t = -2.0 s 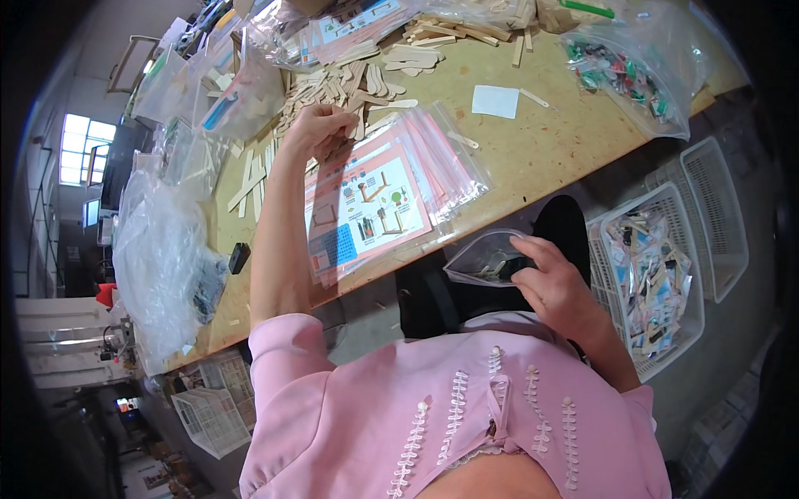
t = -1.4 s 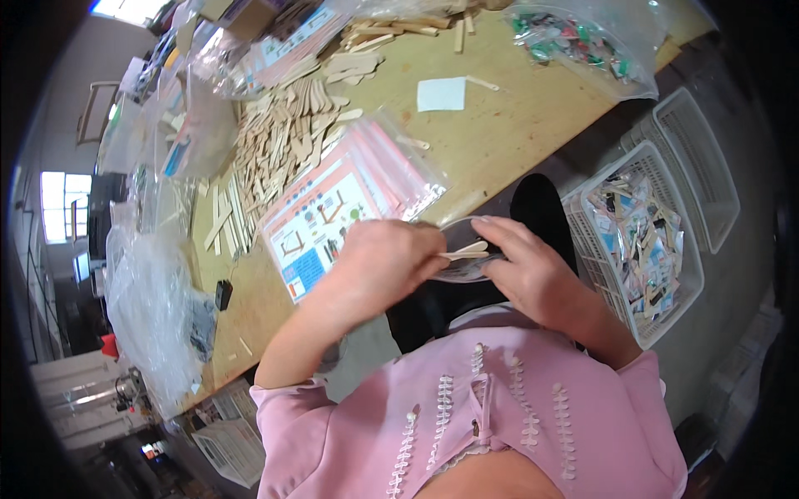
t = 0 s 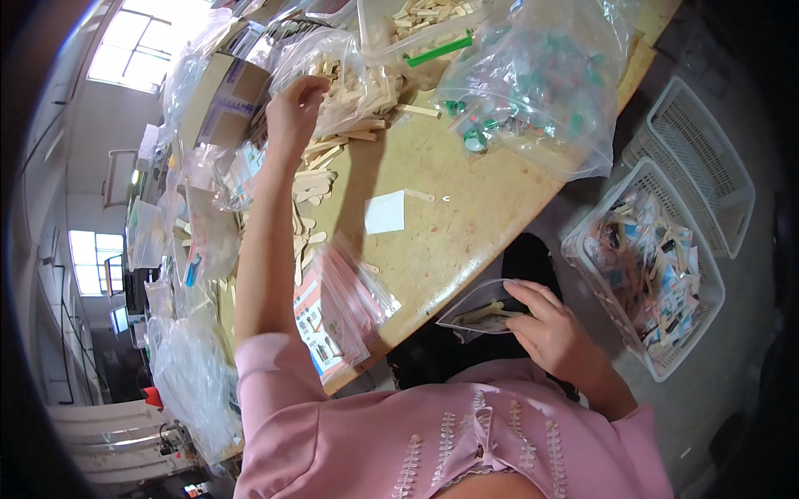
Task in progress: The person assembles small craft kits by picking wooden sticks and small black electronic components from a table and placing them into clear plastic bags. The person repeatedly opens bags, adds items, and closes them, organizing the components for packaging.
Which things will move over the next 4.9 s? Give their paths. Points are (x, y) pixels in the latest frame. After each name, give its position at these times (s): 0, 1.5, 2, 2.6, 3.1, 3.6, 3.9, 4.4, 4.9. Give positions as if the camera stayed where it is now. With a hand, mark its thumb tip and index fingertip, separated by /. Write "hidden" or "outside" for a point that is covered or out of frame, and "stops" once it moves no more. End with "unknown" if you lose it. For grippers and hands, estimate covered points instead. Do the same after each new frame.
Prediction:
clear zip bag with instruction sheet: (482, 309) (492, 291) (493, 288) (481, 307) (470, 343) (426, 356) (398, 377) (402, 376) (435, 378)
handful of small wooden blocks: hidden (443, 20) (369, 9) (424, 175) (457, 343) hidden hidden hidden hidden
small packet of green and red parts: (474, 135) (474, 135) (474, 135) (462, 161) (464, 349) (421, 368) hidden hidden hidden
left hand: (319, 89)/(323, 83) (448, 39)/(448, 28) outside (455, 176)/(457, 165) (457, 353)/(471, 331) (401, 372)/(395, 354) (356, 374)/(371, 372) (363, 370)/(373, 367) (436, 366)/(432, 365)
right hand: (516, 331)/(516, 326) (526, 310)/(527, 304) (528, 304)/(528, 299) (520, 326)/(521, 321) (481, 357)/(479, 351) (451, 374)/(441, 371) (440, 369)/(433, 361) (440, 373)/(434, 370) (451, 365)/(443, 360)

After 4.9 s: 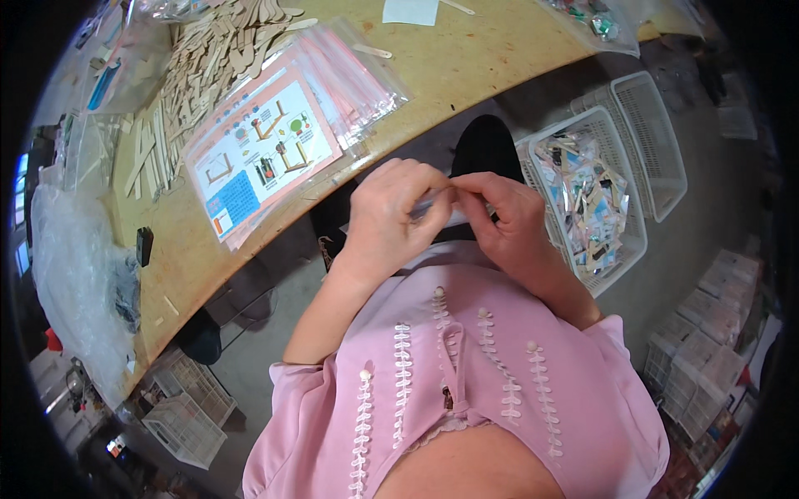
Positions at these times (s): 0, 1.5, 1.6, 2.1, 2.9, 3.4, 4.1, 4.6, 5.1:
clear zip bag with instruction sheet: (260, 152) (305, 164) (306, 180) (402, 199) (382, 230) (392, 209) (385, 220) (392, 215) (354, 229)
black battery holder with wires: (144, 246) (144, 246) (144, 246) (144, 246) (144, 246) (144, 246) (144, 246) (133, 248) (165, 286)
left hand: (442, 194)/(440, 188) (348, 202)/(346, 198) (363, 237)/(362, 230) (379, 217)/(388, 218) (257, 207)/(261, 192) (133, 181)/(127, 181) (197, 230)/(178, 209) (140, 236)/(125, 218) (163, 277)/(143, 232)
right hand: (462, 194)/(458, 182) (386, 135)/(380, 158) (385, 177)/(388, 192) (399, 209)/(405, 223) (431, 222)/(420, 218) (428, 215)/(419, 210) (410, 229)/(406, 227) (419, 223)/(416, 221) (394, 235)/(393, 231)

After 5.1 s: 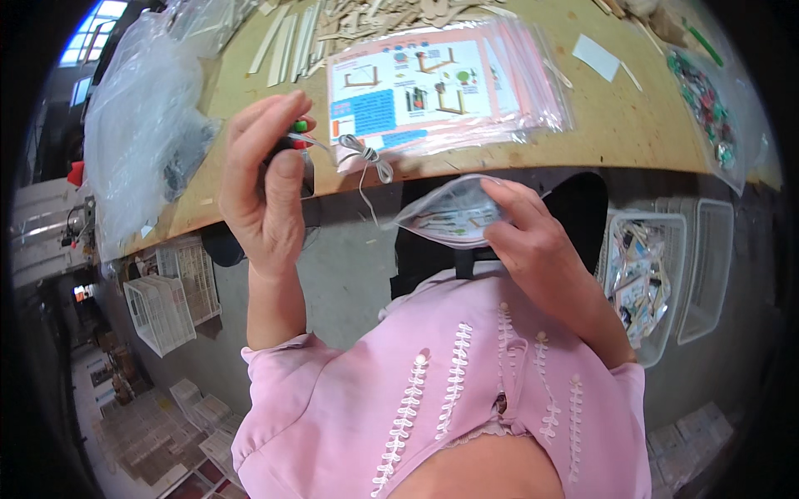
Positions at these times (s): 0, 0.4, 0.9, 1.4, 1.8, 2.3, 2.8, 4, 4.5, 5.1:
clear zip bag with instruction sheet: (449, 213) (471, 211) (469, 215) (479, 209) (499, 204) (512, 213) (504, 209) (504, 212) (507, 209) (510, 209)
black battery holder with wires: (287, 165) (468, 226) (462, 224) (486, 198) (494, 198) (510, 211) (504, 211) (501, 210) (505, 208) (516, 209)
long thin wooden sticks: hidden hidden hidden hidden (291, 36) (291, 36) (282, 33) (495, 218) (497, 216) (511, 216)
short flat wooden sticks: hidden hidden hidden hidden hidden hidden hidden (323, 69) (318, 71) (312, 86)
left hand: (288, 154)/(288, 98) (479, 249)/(478, 195) (448, 252)/(457, 231) (418, 198)/(420, 190) (364, 103)/(364, 97) (305, 63)/(293, 66) (291, 66)/(285, 71) (315, 74)/(314, 68) (313, 79)/(308, 76) (310, 95)/(303, 95)
right hand: (502, 237)/(503, 234) (496, 241)/(498, 233) (499, 240)/(503, 235) (524, 239)/(527, 233) (538, 237)/(539, 233) (543, 241)/(544, 240) (537, 239)/(539, 235) (541, 240)/(543, 237) stops

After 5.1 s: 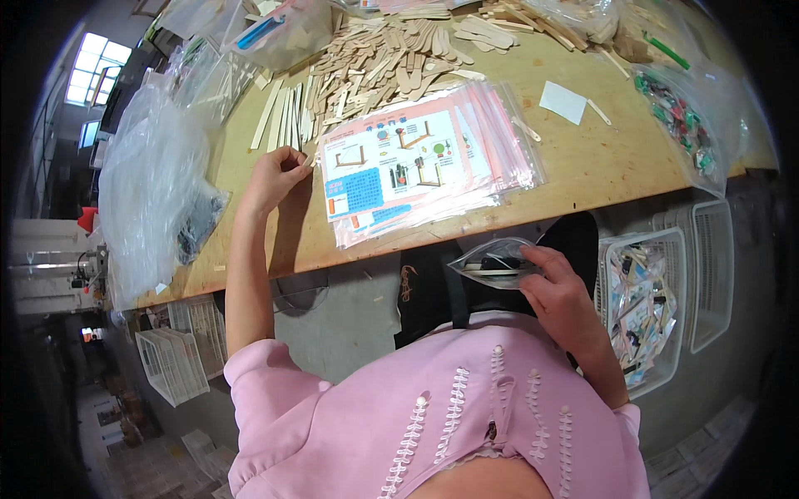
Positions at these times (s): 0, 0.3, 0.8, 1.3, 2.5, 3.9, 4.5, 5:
clear zip bag with instruction sheet: (494, 263) (502, 261) (492, 257) (518, 264) (549, 251) (579, 241) (592, 238) (597, 234)
long thin wooden sticks: (492, 272) (498, 271) (502, 267) (550, 272) (583, 266) hidden (638, 229) (647, 223)
short flat wooden sticks: (308, 160) (308, 160) (356, 166) hidden hidden hidden hidden hidden
left hand: (306, 168)/(301, 168) (313, 165)/(309, 164) (351, 163)/(351, 163) (487, 92)/(493, 82) (493, 51)/(488, 49) (576, 239)/(596, 231) (562, 7)/(556, 6) outside
right hand: (530, 288)/(530, 285) (538, 286)/(538, 284) (532, 285)/(533, 280) (551, 297)/(553, 291) (572, 288)/(577, 286) (593, 280)/(593, 277) (609, 276)/(611, 273) (612, 270)/(616, 266)

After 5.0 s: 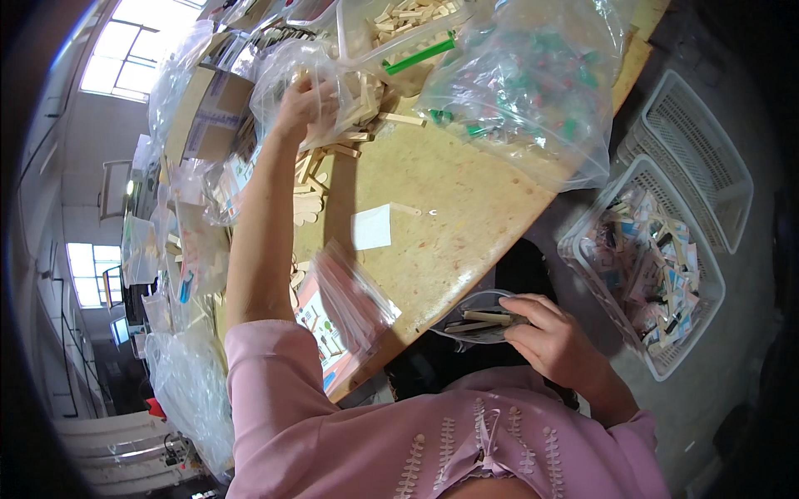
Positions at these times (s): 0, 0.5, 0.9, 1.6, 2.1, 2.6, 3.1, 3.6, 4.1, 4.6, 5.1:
clear zip bag with instruction sheet: (477, 319) (480, 316) (484, 312) (489, 308) (473, 324) (469, 331) (433, 352) (403, 387) (408, 383) (451, 379) (638, 252)
long thin wooden sticks: (473, 327) (476, 325) (485, 317) (488, 317) (472, 335) hidden hidden hidden hidden hidden hidden
square wooden rod: (487, 317) (490, 316) (497, 309) (502, 308) (484, 327) hidden hidden hidden hidden hidden hidden
handful of small wooden blocks: hidden (267, 90) (290, 94) (341, 105) (381, 229) (419, 342) (418, 377) hidden hidden hidden hidden
small packet of green and red parts: (441, 117) (441, 117) (441, 117) (441, 117) (431, 113) (453, 345) (442, 375) hidden hidden hidden hidden
left hand: (329, 85)/(331, 82) (264, 67)/(273, 61) (390, 61)/(396, 62) (325, 90)/(361, 71) (423, 125)/(415, 112) (433, 343)/(435, 332) (402, 394)/(380, 356) (334, 397)/(352, 397) (373, 400)/(362, 389) (412, 398)/(406, 402) (430, 385)/(424, 390)
right hand: (512, 340)/(514, 336) (517, 338)/(519, 331) (523, 330)/(525, 324) (531, 331)/(533, 326) (512, 351)/(511, 346) (494, 364)/(494, 358) (458, 391)/(457, 387) (437, 398)/(428, 389) (421, 393)/(417, 389) (480, 367)/(478, 364) (667, 276)/(665, 266)

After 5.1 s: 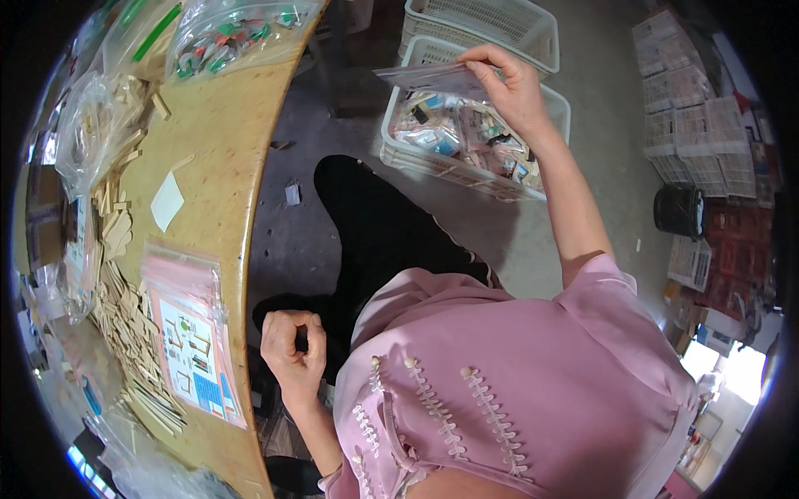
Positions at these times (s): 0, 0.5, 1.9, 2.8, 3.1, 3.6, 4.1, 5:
clear zip bag with instruction sheet: (434, 85) (444, 106) hidden hidden hidden hidden hidden hidden
bunch of wide flat wooden strips: hidden hidden hidden (76, 402) (76, 402) (72, 364) (69, 380) (171, 421)
left hand: (312, 319)/(308, 326) (328, 323)/(325, 328) (265, 454)/(243, 447) (263, 434)/(245, 425) (245, 436)/(231, 430) (250, 436)/(237, 430) (257, 437)/(243, 428) (256, 444)/(245, 439)
right hand: (465, 70)/(458, 66) (433, 195)/(431, 191) (290, 317)/(266, 327) (90, 386)/(84, 368) (109, 359)/(100, 318) (105, 342)/(95, 299) (82, 365)/(79, 346) (171, 423)/(158, 394)

